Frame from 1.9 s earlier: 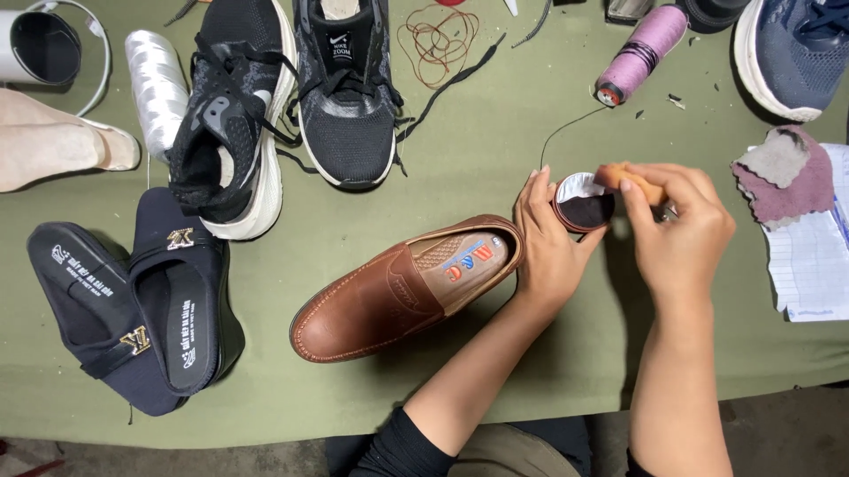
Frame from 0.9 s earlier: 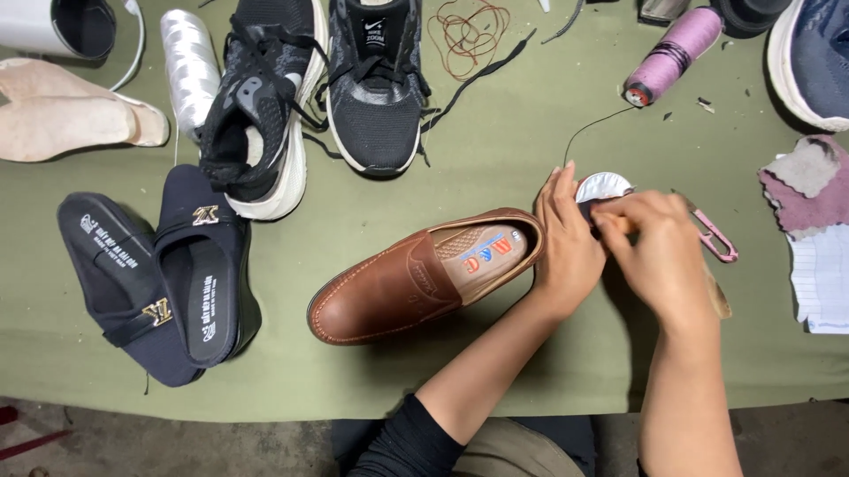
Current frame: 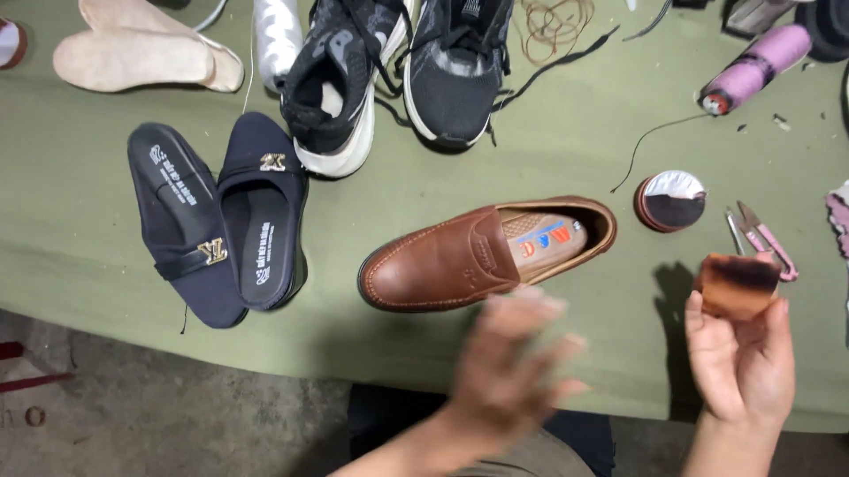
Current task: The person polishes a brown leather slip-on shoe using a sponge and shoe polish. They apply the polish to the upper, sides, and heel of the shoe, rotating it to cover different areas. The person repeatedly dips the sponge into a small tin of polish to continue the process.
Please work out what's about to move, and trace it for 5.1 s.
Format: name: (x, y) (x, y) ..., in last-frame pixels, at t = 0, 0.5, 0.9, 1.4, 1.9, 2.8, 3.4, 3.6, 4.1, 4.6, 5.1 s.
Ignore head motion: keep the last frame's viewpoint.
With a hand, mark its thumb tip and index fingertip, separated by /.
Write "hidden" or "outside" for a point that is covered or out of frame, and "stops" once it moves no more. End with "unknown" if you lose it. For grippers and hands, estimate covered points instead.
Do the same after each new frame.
brown leather slip-on shoe: (486, 254) (491, 253) (488, 212) (478, 205) (472, 203) (471, 196) (475, 194) stops
orange polishing sponge: (738, 288) (659, 278) (611, 236) (530, 203) (537, 176) (520, 163) (526, 156) (521, 156) (521, 161) (553, 170) (530, 179)
left hand: (576, 390)/(573, 344) (442, 312)/(408, 238) (430, 266)/(376, 213) (410, 245)/(392, 210) (402, 248)/(395, 220) (482, 252)/(443, 191) (481, 241)/(450, 190) stops
right hand: (780, 302)/(764, 257) (698, 294)/(671, 261) (615, 268)/(630, 219) (531, 230)/(533, 199) (538, 197)/(532, 166) (516, 185)/(506, 163) (524, 173)/(510, 160) (514, 182)/(501, 160) (511, 193)/(498, 170) (552, 182)/(540, 169) (526, 192)/(518, 191)

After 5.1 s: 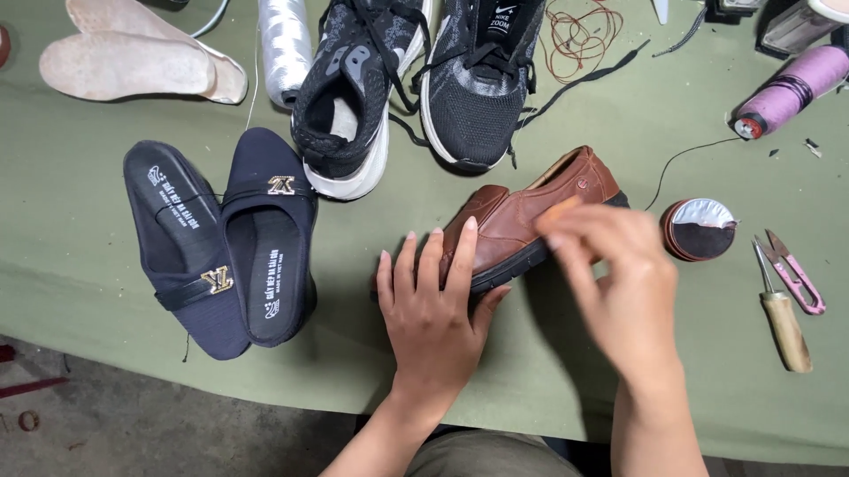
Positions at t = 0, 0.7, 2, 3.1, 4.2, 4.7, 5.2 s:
brown leather slip-on shoe: (503, 228) (502, 229) (526, 294) (526, 294) (509, 263) (515, 299) (510, 309)
orange polishing sponge: (561, 219) (560, 209) (630, 308) (638, 312) (713, 247) (614, 217) (651, 262)
left hand: (508, 286)/(469, 227) (503, 281)/(463, 228) outside (421, 362)/(427, 352) (415, 288)/(439, 270) (427, 394)/(400, 378) (543, 349)/(480, 308)
right hand: (557, 233)/(547, 231) (552, 228)/(544, 221) (614, 298)/(620, 296) (622, 303)/(627, 295) (714, 250)/(738, 220) (606, 217)/(613, 187) (642, 259)/(642, 232)

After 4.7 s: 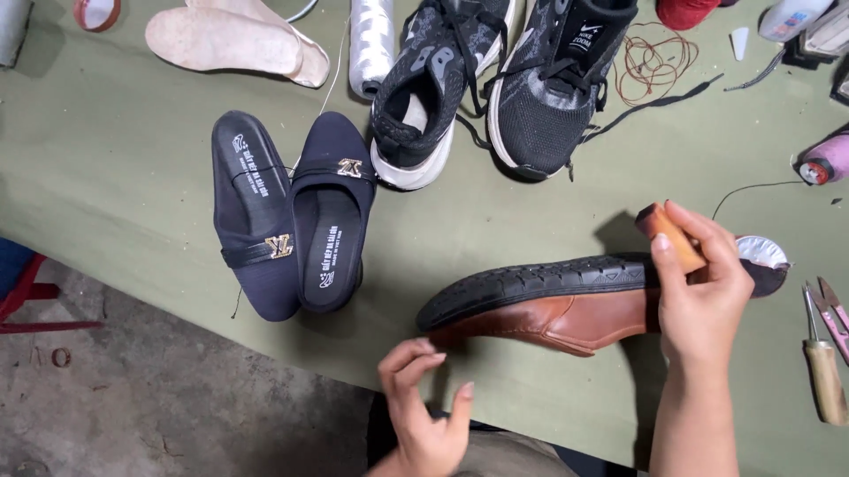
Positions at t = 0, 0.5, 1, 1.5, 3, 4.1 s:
brown leather slip-on shoe: (564, 302) (551, 313) (564, 296) (557, 300) (552, 288) (545, 288)
orange polishing sponge: (670, 238) (702, 288) (613, 365) (614, 318) (651, 293) (591, 290)
left hand: (462, 381)/(440, 361) (581, 356)/(519, 309) (539, 339)/(520, 268) (537, 327)/(529, 253) (491, 326)/(465, 284) (424, 315)/(453, 298)
right hand: (662, 237)/(672, 209) (694, 283)/(697, 257) (635, 374)/(615, 343) (600, 328)/(632, 313) (637, 290)/(635, 278) (574, 285)/(586, 277)

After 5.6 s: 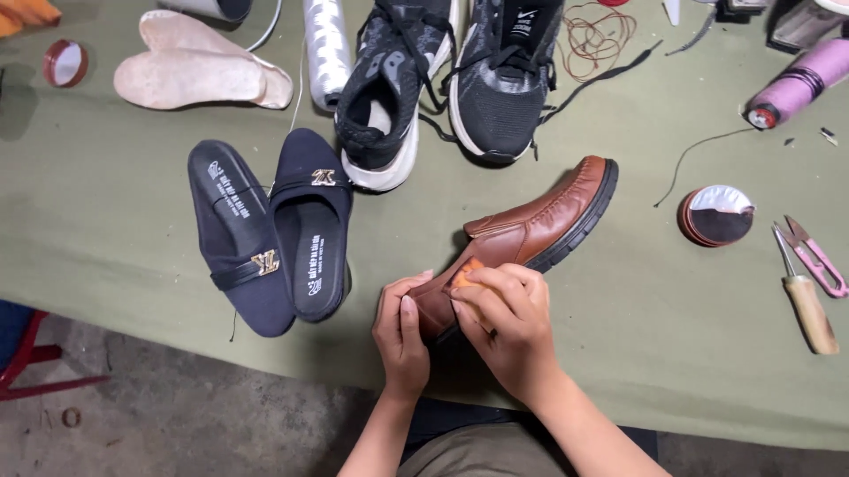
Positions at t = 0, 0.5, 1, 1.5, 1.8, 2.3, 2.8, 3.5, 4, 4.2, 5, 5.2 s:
brown leather slip-on shoe: (511, 245) (513, 259) (513, 257) (513, 257) (513, 257) (530, 247) (531, 248) (526, 247) stops
orange polishing sponge: (466, 278) (604, 221) (594, 226) (594, 228) (593, 222) (622, 206) (555, 219) (586, 203) (599, 210) (570, 244) (538, 260) (504, 276)
left hand: (404, 300)/(426, 280) (408, 299)/(430, 292) (274, 136)/(169, 61) (300, 22)/outside (441, 188)/(432, 107) (484, 276)/(469, 267) (487, 277)/(470, 269) (483, 278)/(469, 269) (485, 279)/(471, 270) (484, 278)/(470, 269) (459, 277)/(460, 271) (455, 269)/(453, 287)
right hand: (460, 295)/(457, 292) (589, 220)/(594, 218) (577, 226)/(578, 217) (575, 227)/(579, 218) (573, 228)/(578, 213) (611, 202)/(610, 201) (553, 243)/(552, 238) (571, 217)/(572, 208) (611, 224)/(598, 225) (580, 260)/(564, 257) (545, 288)/(534, 292) (503, 291)/(498, 284)

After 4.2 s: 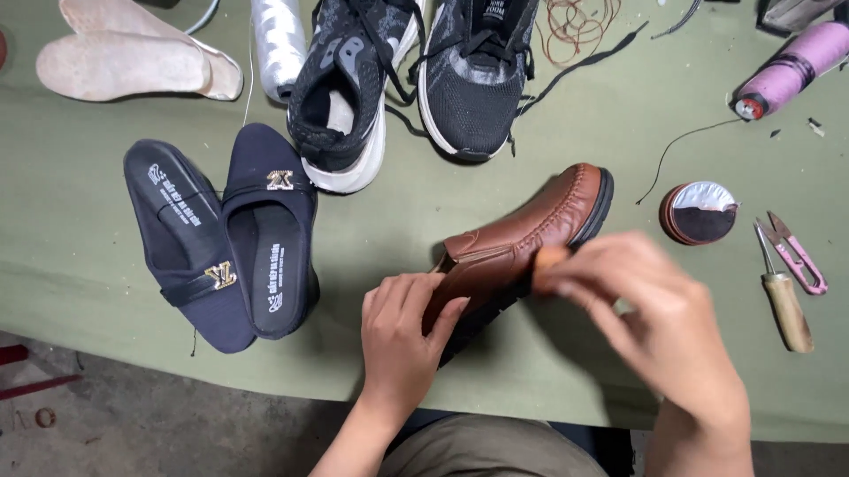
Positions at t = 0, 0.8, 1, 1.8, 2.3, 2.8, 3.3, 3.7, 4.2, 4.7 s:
brown leather slip-on shoe: (504, 260) (502, 262) (503, 257) (545, 211) stops
orange polishing sponge: (550, 269) (518, 278) (481, 298) (495, 276) (523, 272) (509, 289) (519, 266) (606, 210) (628, 208) (494, 251)
left hand: (460, 298)/(446, 287) (433, 299)/(436, 288) (430, 289)/(429, 305) (439, 267)/(463, 248) (448, 271)/(463, 245) (447, 272)/(465, 247) (427, 267)/(465, 245) (425, 272)/(463, 246) (434, 279)/(465, 250) (434, 288)/(471, 247)
right hand: (561, 287)/(545, 283) (525, 307)/(513, 312) (481, 314)/(475, 307) (489, 298)/(484, 290) (504, 282)/(506, 265) (498, 308)/(492, 298) (521, 290)/(517, 277) (608, 208)/(603, 209) (620, 213)/(653, 181) (494, 274)/(494, 269)

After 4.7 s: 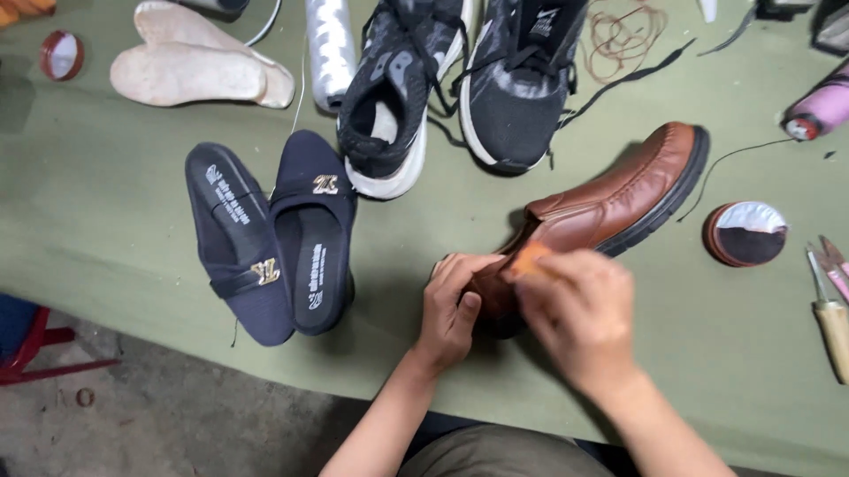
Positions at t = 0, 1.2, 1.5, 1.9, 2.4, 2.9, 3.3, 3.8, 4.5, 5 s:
brown leather slip-on shoe: (586, 223) (572, 231) (575, 224) (577, 228) (608, 248) (584, 190) (581, 196) stops
orange polishing sponge: (528, 262) (627, 216) (593, 224) (567, 220) (770, 273) (797, 256) (783, 256) (762, 240) (770, 235) (761, 232)
left hand: (470, 296)/(506, 258) (532, 329)/(567, 307) (518, 324)/(461, 246) (521, 315)/(461, 253) (531, 314)/(535, 288) (554, 284)/(575, 272) (661, 383)/(663, 329) (728, 269)/(733, 188) (734, 265)/(725, 192) (727, 276)/(734, 192)
right hand: (528, 285)/(528, 281) (605, 227)/(619, 216) (598, 238)/(591, 239) (574, 238)/(568, 226) (784, 296)/(794, 297) (797, 263)/(802, 254) (774, 268)/(779, 247) (746, 264)/(745, 246) (751, 249)/(750, 238) (750, 252)/(744, 235)

